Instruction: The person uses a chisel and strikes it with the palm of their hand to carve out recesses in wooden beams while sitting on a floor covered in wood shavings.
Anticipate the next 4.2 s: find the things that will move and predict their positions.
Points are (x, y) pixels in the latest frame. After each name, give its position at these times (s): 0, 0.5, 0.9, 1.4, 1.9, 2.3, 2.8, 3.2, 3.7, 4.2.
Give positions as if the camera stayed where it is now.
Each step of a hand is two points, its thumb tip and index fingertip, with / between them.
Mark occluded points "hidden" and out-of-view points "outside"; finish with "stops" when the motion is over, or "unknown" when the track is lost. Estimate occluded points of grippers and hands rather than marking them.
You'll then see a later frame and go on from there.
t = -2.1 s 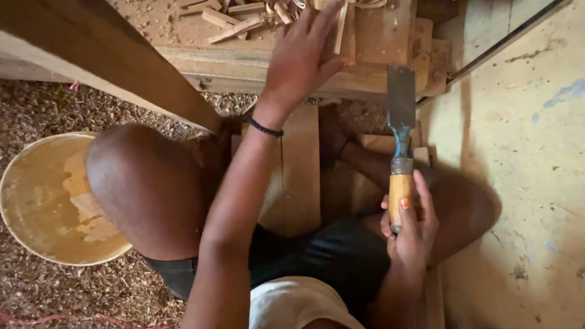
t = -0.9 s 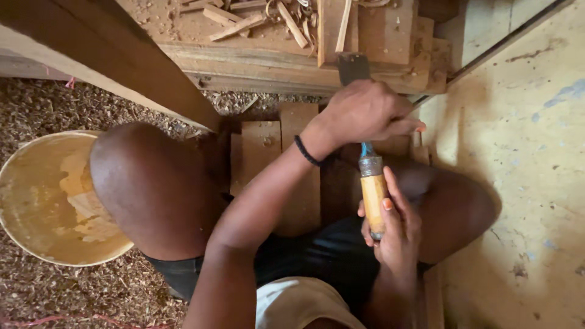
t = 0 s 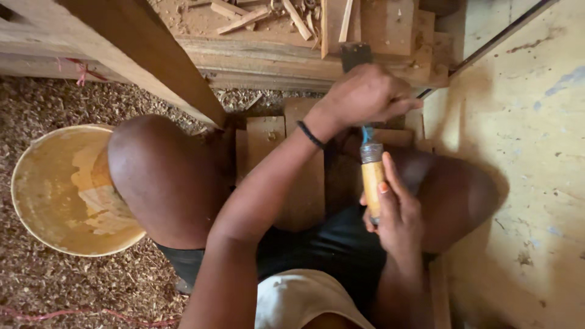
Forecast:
wide chisel with wooden handle: (367, 134) (364, 125) (367, 106) (364, 88) (377, 87) (401, 109) (396, 109) (386, 112) (387, 116) (394, 136)
left hand: (418, 104)/(393, 102) (414, 97)/(391, 94) (409, 76)/(396, 72) (411, 61)/(396, 55) (379, 68)/(368, 51) (349, 49)/(343, 23) (343, 50)/(334, 28) (346, 50)/(342, 27) (346, 50)/(332, 27) (405, 94)/(400, 15)
right hand: (383, 185)/(386, 155) (369, 179)/(376, 147) (373, 159)/(380, 127) (369, 138)/(376, 108) (393, 135)/(391, 109) (404, 153)/(412, 130) (397, 156)/(407, 133) (388, 158)/(399, 136) (391, 163)/(400, 140) (409, 187)/(413, 159)

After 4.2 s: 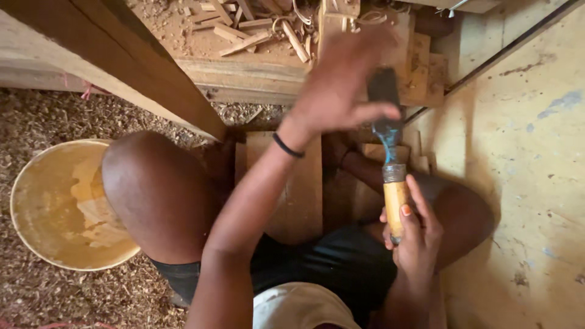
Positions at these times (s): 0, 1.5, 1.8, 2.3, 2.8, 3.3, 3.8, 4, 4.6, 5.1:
wide chisel with wooden handle: (390, 154) (360, 144) (359, 140) (361, 120) (358, 104) (384, 120) (377, 124) (376, 124) (362, 137) (369, 148)
thin pale wooden peg: (345, 26) (345, 26) (345, 26) (345, 26) (345, 26) (345, 26) (342, 43) (339, 43) (333, 39) (333, 39)
left hand: (400, 116)/(395, 41) (409, 143)/(376, 125) (406, 137)/(375, 120) (412, 115)/(380, 95) (408, 101)/(399, 81) (359, 71)/(338, 34) (344, 81)/(341, 47) (344, 76)/(331, 48) (340, 79)/(311, 26) (424, 152)/(420, 110)
right hand: (405, 205)/(410, 177) (368, 193)/(374, 162) (362, 191)/(371, 159) (362, 170)/(371, 138) (362, 152)/(371, 123) (389, 165)/(396, 142) (374, 169)/(386, 148) (373, 170)/(386, 147) (371, 183)/(377, 160) (387, 201)/(389, 173)

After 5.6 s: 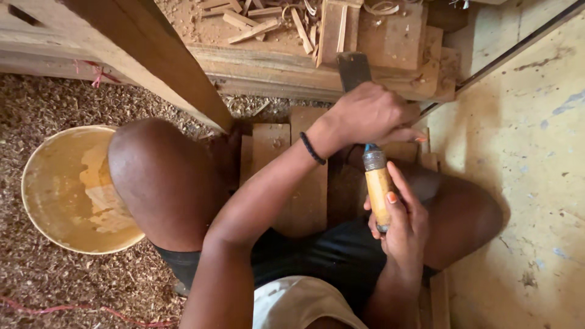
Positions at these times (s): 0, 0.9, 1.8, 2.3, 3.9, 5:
wide chisel with wooden handle: (369, 142) (364, 129) (355, 98) (423, 108) (384, 105) (387, 106)
left hand: (423, 139)/(397, 120) (420, 105)/(389, 100) (410, 76)/(383, 71) (360, 44)/(324, 9) outside outside
right hand: (393, 192)/(390, 165) (379, 178)/(379, 152) (360, 152)/(367, 124) (410, 158)/(428, 136) (359, 151)/(387, 132) (361, 150)/(388, 131)

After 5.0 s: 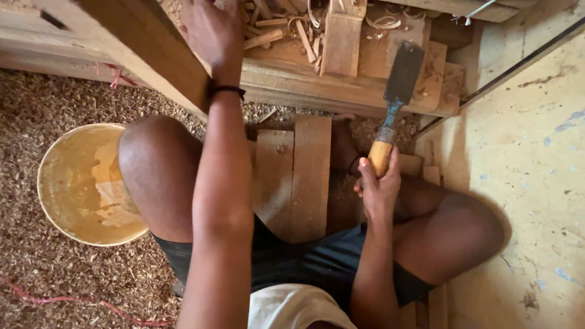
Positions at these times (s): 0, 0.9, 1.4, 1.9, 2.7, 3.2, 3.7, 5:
wide chisel with wooden handle: (389, 117) (385, 120) (383, 122) (400, 133) (361, 151) (363, 151) (361, 149) (369, 151)
thicker brown wooden peg: hidden (333, 58) (337, 43) (344, 38) stops
left hand: outside (338, 41)/(327, 41) (334, 19)/(318, 17) (409, 122)/(401, 84) (427, 156)/(404, 146) (430, 157)/(402, 149) (424, 152)/(401, 143) (433, 154)/(404, 147)
right hand: (362, 160)/(391, 142) (357, 162)/(380, 145) (356, 162)/(369, 153) (390, 178)/(409, 159) (376, 198)/(376, 172) (378, 201)/(379, 175) (374, 199)/(377, 172) (389, 202)/(386, 176)

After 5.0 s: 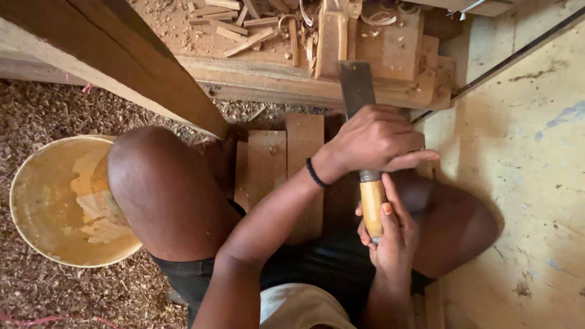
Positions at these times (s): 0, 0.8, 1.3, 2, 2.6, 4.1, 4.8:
wide chisel with wooden handle: (367, 153) (362, 149) (361, 137) (353, 113) (396, 120) (352, 110) (353, 109)
left hand: (434, 157)/(404, 150) (432, 140)/(396, 135) (432, 141)/(395, 129) (426, 121)/(390, 111) (468, 129)/(432, 114) (413, 104)/(381, 99) (414, 109)/(392, 96)
right hand: (389, 204)/(383, 176) (372, 199)/(375, 170) (366, 185)/(370, 156) (353, 157)/(364, 130) (409, 179)/(412, 148) (353, 153)/(364, 125) (354, 156)/(362, 127)

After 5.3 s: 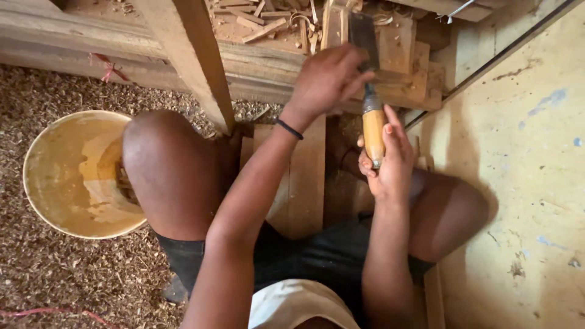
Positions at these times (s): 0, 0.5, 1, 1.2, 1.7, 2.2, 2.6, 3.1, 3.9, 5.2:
wide chisel with wooden handle: (369, 90) (385, 121) (381, 121) (381, 121) (382, 123) (383, 124) (387, 134) (389, 147) (366, 138) (355, 98)
left hand: (371, 75)/(360, 61) (347, 64)/(336, 31) (339, 59)/(331, 39) (337, 57)/(329, 37) (339, 60)/(340, 36) (338, 58)/(343, 32) (345, 59)/(343, 17) (396, 81)/(379, 9) (415, 127)/(386, 124) (412, 84)/(387, 77)
right hand: (391, 128)/(385, 108) (383, 159)/(395, 139) (374, 163)/(389, 144) (372, 164)/(390, 143) (371, 165)/(392, 142) (370, 165)/(391, 144) (391, 175)/(399, 154) (396, 194)/(403, 170) (388, 182)/(383, 162) (356, 134)/(362, 110)

